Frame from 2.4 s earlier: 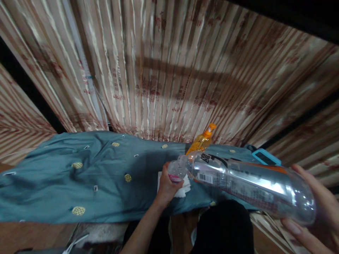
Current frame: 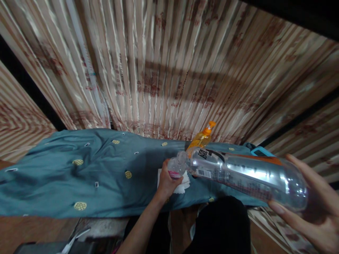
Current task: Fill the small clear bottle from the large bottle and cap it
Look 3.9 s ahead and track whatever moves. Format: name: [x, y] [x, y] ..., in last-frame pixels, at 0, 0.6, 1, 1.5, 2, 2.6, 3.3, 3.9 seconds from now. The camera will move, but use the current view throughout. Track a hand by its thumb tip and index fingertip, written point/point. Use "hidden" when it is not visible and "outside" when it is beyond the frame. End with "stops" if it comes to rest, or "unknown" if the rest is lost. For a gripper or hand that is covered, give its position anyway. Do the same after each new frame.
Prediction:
right hand: [266, 195]/[291, 159] [264, 194]/[288, 158] [264, 195]/[290, 158] [265, 196]/[290, 158] [265, 196]/[289, 157] [255, 188]/[277, 150] [266, 193]/[288, 155] [255, 191]/[272, 154]

